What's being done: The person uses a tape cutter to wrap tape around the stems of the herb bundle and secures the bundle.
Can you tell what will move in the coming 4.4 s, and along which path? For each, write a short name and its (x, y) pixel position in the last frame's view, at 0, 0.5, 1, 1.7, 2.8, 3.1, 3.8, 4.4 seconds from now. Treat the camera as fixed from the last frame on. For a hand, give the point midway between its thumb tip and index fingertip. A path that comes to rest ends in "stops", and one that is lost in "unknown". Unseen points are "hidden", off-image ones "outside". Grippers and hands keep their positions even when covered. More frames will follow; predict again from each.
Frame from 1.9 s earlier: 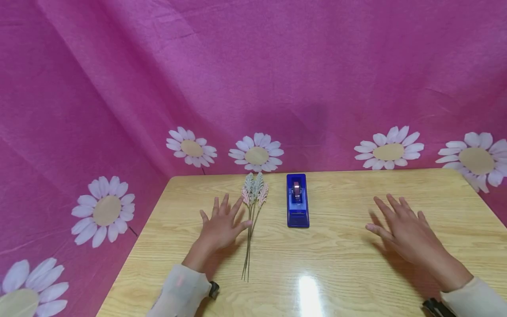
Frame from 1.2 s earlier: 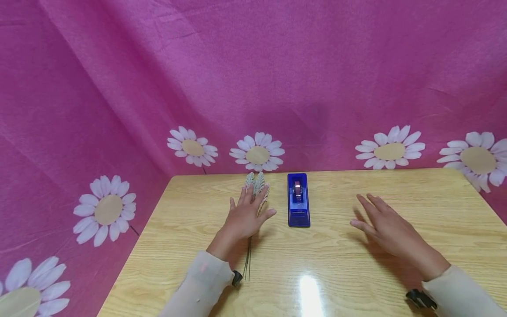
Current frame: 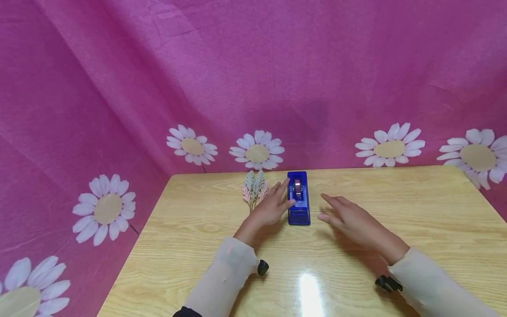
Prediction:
right hand: (320, 201) (308, 200) (301, 202) (299, 201) (298, 200) (299, 199) (299, 201) (300, 203)

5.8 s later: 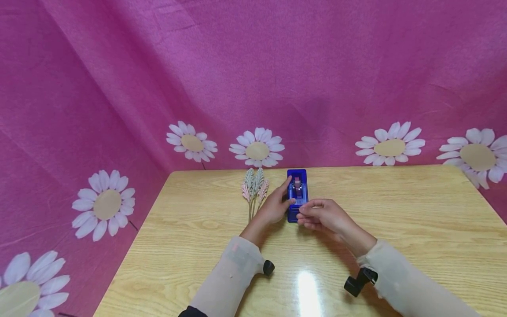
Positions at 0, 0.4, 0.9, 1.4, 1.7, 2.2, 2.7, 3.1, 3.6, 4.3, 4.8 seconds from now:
clear tape strip: (299, 201) (299, 203) (299, 206) (299, 209) (299, 211) (299, 215) (300, 219) stops
right hand: (302, 207) (300, 213) (301, 217) (298, 223) (299, 225) (298, 232) (300, 236) stops

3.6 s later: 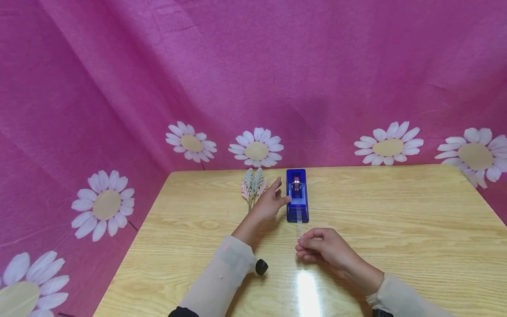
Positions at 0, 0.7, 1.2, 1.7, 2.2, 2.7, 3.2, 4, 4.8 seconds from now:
pink and green herb bundle: (252, 203) (252, 203) (252, 203) (252, 203) (253, 206) (257, 204) (256, 200) (252, 199) (267, 232)
clear tape strip: (299, 221) (299, 221) (300, 221) (300, 222) (300, 222) (299, 222) (299, 220) (301, 206) (302, 195)
left hand: (287, 184) (268, 192) (260, 202) (254, 215) (255, 226) (251, 225) (252, 218) (231, 220) (228, 235)
right hand: (299, 239) (299, 238) (300, 239) (300, 239) (300, 239) (300, 238) (299, 237) (304, 216) (304, 201)

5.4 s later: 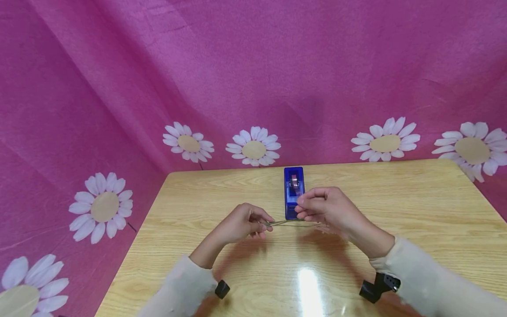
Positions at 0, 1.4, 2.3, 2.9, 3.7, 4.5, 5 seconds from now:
pink and green herb bundle: (312, 224) (347, 218) (349, 218) (349, 219) (347, 217) (345, 224) (346, 218)
clear tape strip: (299, 195) (297, 209) stops
left hand: (273, 222) (297, 218) stops
right hand: (299, 201) (301, 217) (303, 220) (305, 221) (307, 220) (305, 219) (304, 217)

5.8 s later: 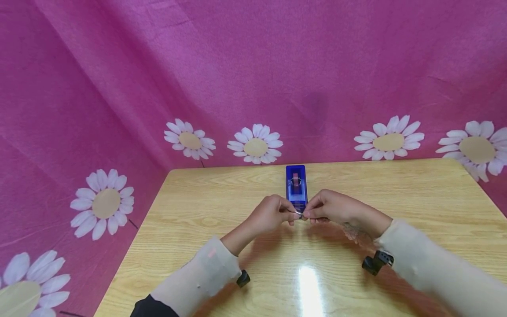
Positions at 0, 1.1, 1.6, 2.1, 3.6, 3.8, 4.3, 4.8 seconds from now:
pink and green herb bundle: (346, 225) (347, 222) (347, 221) (347, 218) (347, 218) (347, 217) (347, 213) (347, 212)

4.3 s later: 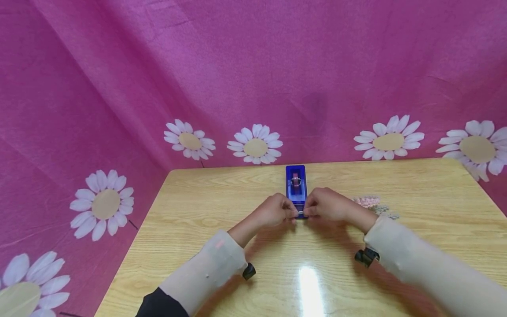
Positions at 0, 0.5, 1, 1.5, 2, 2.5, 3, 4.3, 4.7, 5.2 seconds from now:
pink and green herb bundle: (347, 213) (347, 212) (346, 211) (337, 205) (335, 205) (335, 205) (333, 205) (335, 215) (340, 219) (342, 217)
clear tape strip: (299, 210) (299, 209) (299, 208) (299, 208) (299, 209) (299, 209) (299, 209) (297, 221) (301, 218) (302, 216)
right hand: (306, 212) (306, 210) (306, 209) (298, 177) stops

